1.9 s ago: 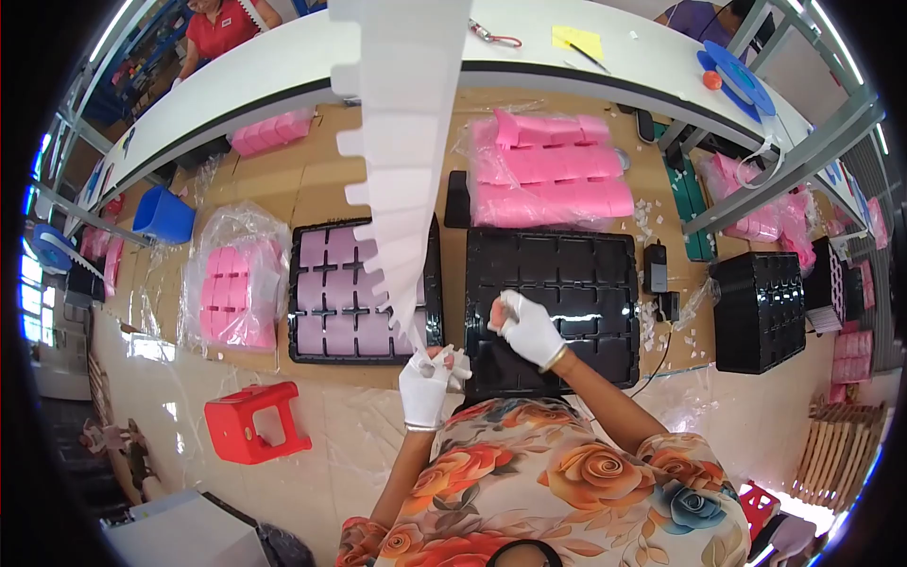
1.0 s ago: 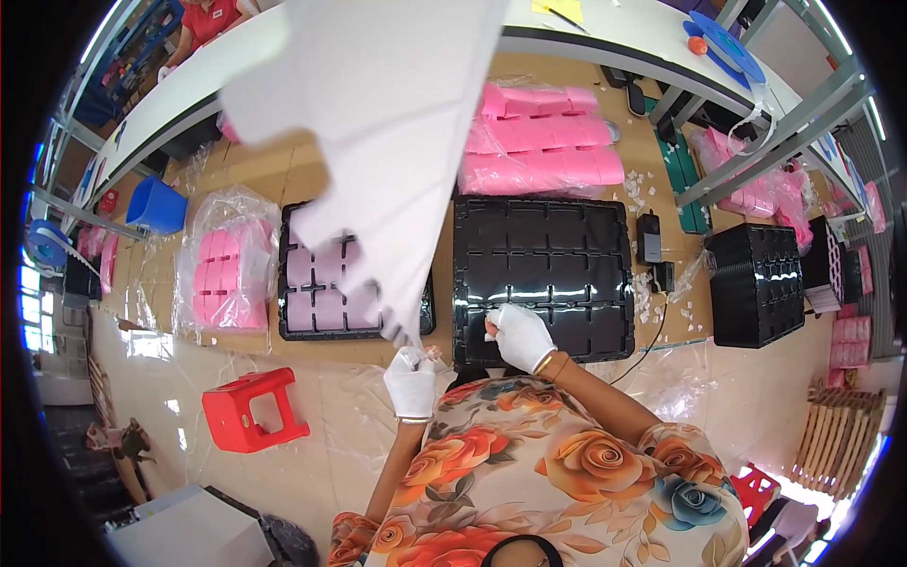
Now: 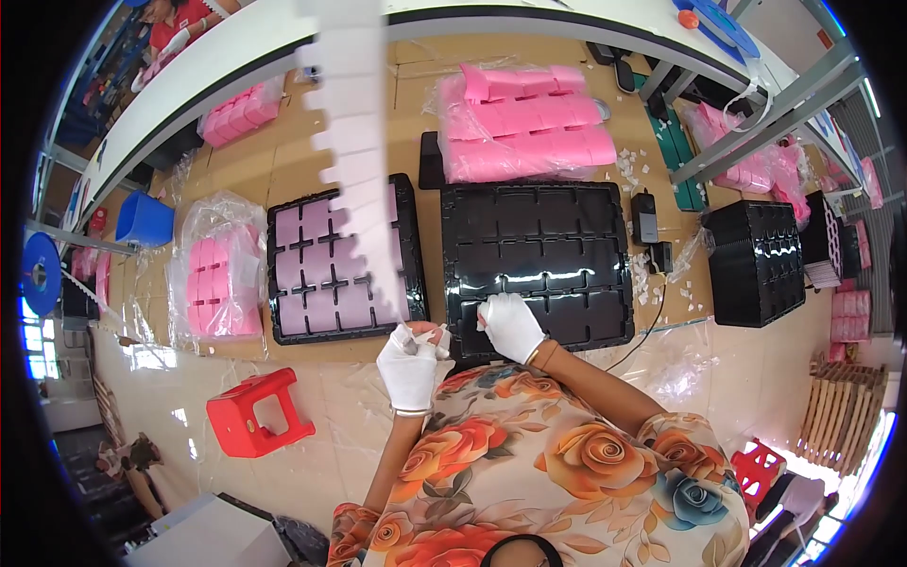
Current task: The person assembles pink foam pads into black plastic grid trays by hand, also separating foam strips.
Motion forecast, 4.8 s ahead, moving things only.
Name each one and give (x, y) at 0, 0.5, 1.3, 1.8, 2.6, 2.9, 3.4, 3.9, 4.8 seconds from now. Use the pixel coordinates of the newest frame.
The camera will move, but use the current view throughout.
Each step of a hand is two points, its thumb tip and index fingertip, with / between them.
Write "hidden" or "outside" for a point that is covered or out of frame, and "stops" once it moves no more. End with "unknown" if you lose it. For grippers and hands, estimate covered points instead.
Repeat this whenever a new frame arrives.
white notched strip: (360, 177) (297, 185) (241, 207) (354, 194) (340, 188) (313, 176) (289, 198) (241, 288) (268, 378)
left hand: (436, 334)/(433, 328) (443, 343)/(440, 339) (440, 347)/(436, 346) (444, 348)/(441, 346) (462, 345)/(456, 343) (478, 346)/(475, 341) (492, 347)/(489, 343) (478, 337)/(473, 334) (487, 349)/(484, 342)
right hand: (488, 325)/(491, 323) (489, 329)/(491, 329) (481, 326)/(487, 318) (487, 317)/(490, 320) (493, 346)/(492, 339) (496, 342)/(501, 333) (508, 339)/(512, 332) (565, 333)/(559, 330) (601, 314)/(603, 317)

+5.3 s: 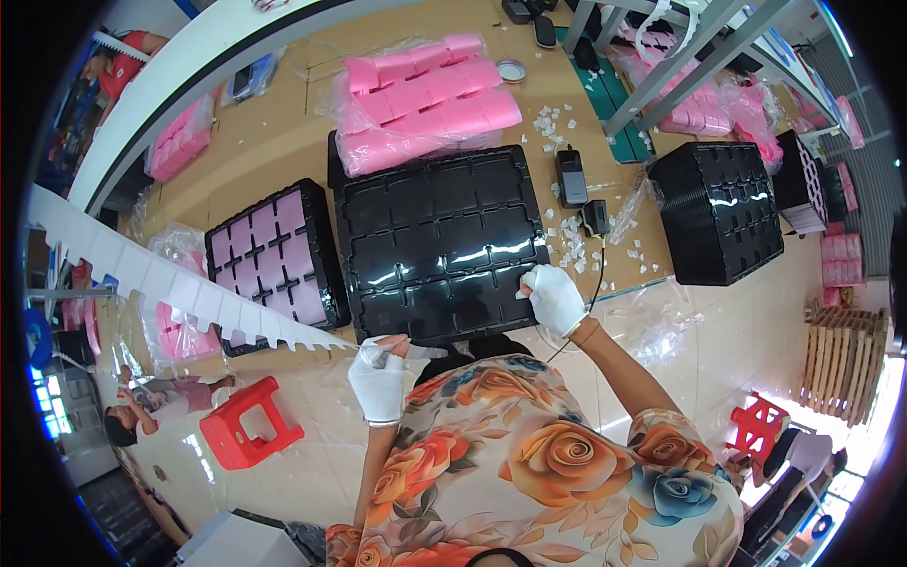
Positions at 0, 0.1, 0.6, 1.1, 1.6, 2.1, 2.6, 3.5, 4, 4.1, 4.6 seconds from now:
white notched strip: (184, 291) (185, 297) (183, 255) (160, 264) (162, 392) (159, 357) (162, 304) (152, 309) (57, 206) stops
left hand: (405, 345)/(401, 339) (405, 344)/(401, 337) (422, 334)/(422, 326) (420, 319)/(418, 314) (317, 366)/(316, 367) (324, 320)/(325, 326) (324, 321)/(322, 322) (262, 351)/(244, 337) (361, 229)/(362, 216) (395, 180)/(395, 167) (391, 157)/(383, 159)
right hand: (530, 289)/(533, 292) (533, 287)/(535, 289) (471, 323)/(470, 312) (456, 320)/(453, 313) (510, 187)/(514, 187) (496, 187)/(503, 186) (499, 194)/(503, 196) (566, 224)/(565, 224) (556, 179)/(557, 175) (544, 146)/(548, 142) (515, 115)/(518, 117)

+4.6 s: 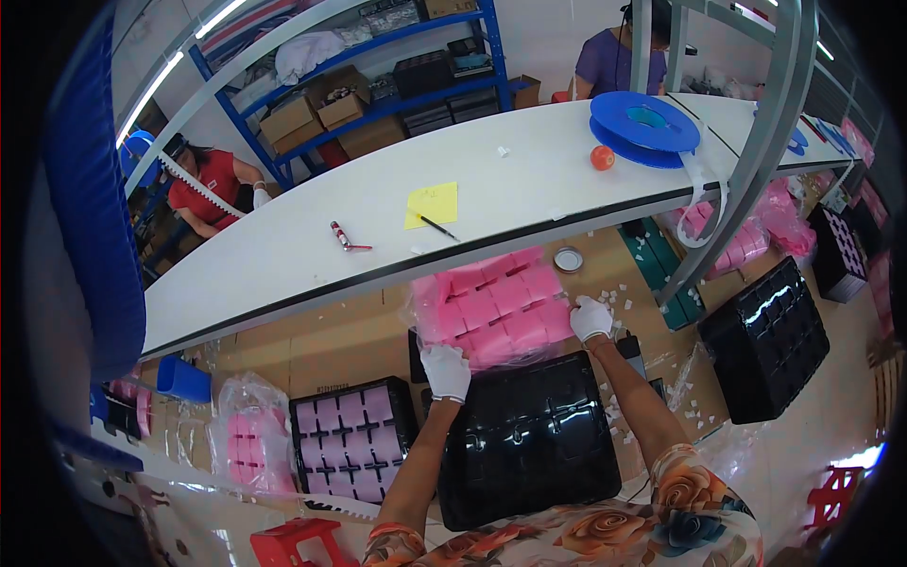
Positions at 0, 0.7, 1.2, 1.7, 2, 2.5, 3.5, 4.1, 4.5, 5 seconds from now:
pink slotted foam sheet: (493, 309) (495, 311) (504, 306) (510, 306) (503, 314) (497, 389) (517, 440) stops
left hand: (467, 357)/(460, 358) (539, 347)/(555, 350) (482, 321)/(498, 318) (456, 328)/(460, 332) (430, 332)/(433, 332) (434, 458)/(435, 460) (455, 504)/(454, 501) (461, 512)/(442, 505) (480, 444)/(480, 437) (492, 400)/(495, 396)
right hand: (575, 307)/(578, 307) (558, 277)/(557, 269) (583, 276)/(576, 269) (584, 290)/(577, 281) (580, 287)/(573, 277) (591, 407)/(587, 394) (601, 460)/(597, 447) (601, 466)/(600, 451) (525, 421)/(521, 408) (532, 385)/(523, 383)

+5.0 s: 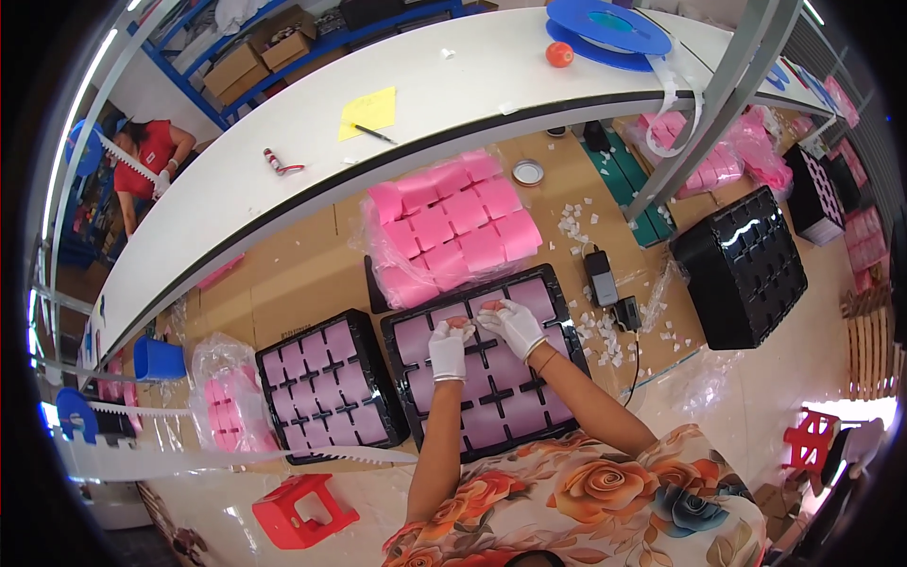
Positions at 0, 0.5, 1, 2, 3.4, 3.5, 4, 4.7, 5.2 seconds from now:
left hand: (460, 324)/(462, 319) (400, 329)/(405, 322) (394, 342)/(393, 332) (456, 375)/(462, 368) (413, 396)/(420, 384) (436, 401)/(445, 392) (452, 413)/(462, 409) (423, 431)/(423, 416) (408, 445)/(400, 439)
right hand: (499, 305)/(490, 304) (542, 286)/(531, 279) (544, 296)/(536, 283) (505, 368)/(497, 370) (554, 348)/(540, 342) (534, 375)/(520, 373) (518, 403)/(509, 403) (557, 386)/(542, 379) (586, 387)/(596, 363)

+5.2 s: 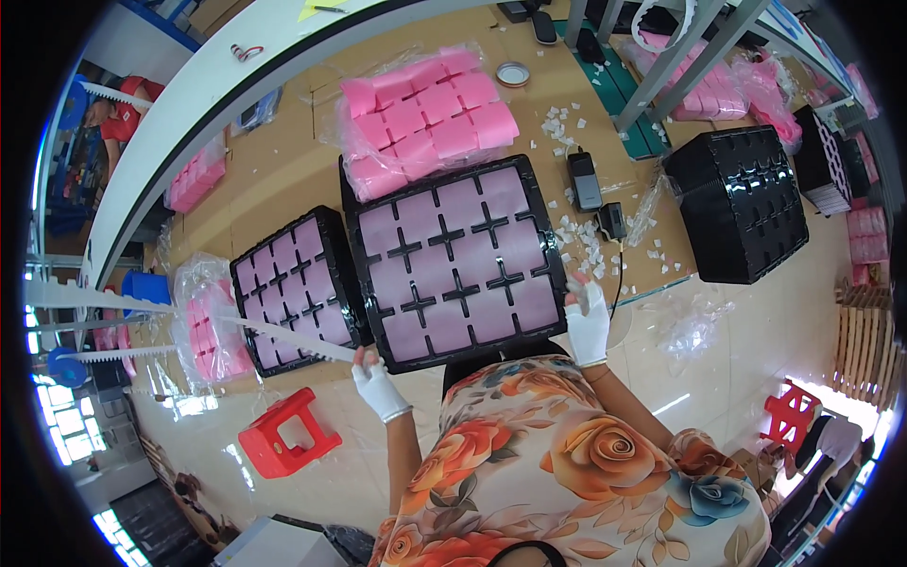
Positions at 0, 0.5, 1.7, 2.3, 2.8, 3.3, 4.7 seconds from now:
black plastic grid tray: (459, 264) (458, 260) (287, 293) (301, 285) stops
pink slotted foam sheet: (458, 262) (456, 260) (285, 294) (299, 286) (294, 292) stops
pink slotted foam sheet: (428, 122) (428, 122) (428, 122) (428, 122) (428, 122) (425, 122) (434, 213)
left hand: (372, 352)/(365, 345) (398, 330)/(365, 324) (264, 345)/(252, 341) (269, 330)/(260, 325) (279, 351)/(266, 342) (373, 292)/(391, 267) (381, 295)/(379, 292)
right hand: (561, 295)/(575, 270) (546, 289)/(579, 251) (361, 297)/(366, 261) (362, 301)/(369, 267) (394, 240)/(393, 218) (501, 129)/(512, 127) (540, 245)/(547, 241)

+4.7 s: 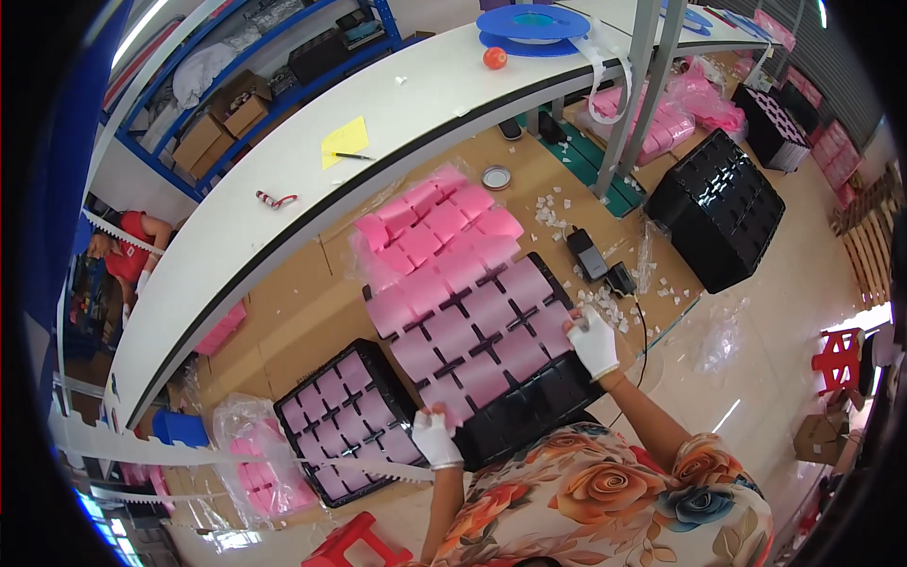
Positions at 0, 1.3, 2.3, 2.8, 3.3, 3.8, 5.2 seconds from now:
pink slotted foam sheet: (468, 323) (500, 367) (497, 359) (500, 360) (501, 359) (501, 364) (438, 260)
left hand: (439, 407)/(436, 406) (468, 439)/(468, 439) (472, 431)/(460, 425) (460, 332)/(459, 324) (444, 378)/(434, 363) (454, 396)/(443, 388) (446, 362)/(441, 348)
right hand: (569, 323)/(573, 318) (592, 349)/(596, 334) (539, 288)/(534, 268) (525, 296)/(516, 291) (558, 309)/(556, 292) (565, 323)/(563, 318) (493, 295)/(484, 278)

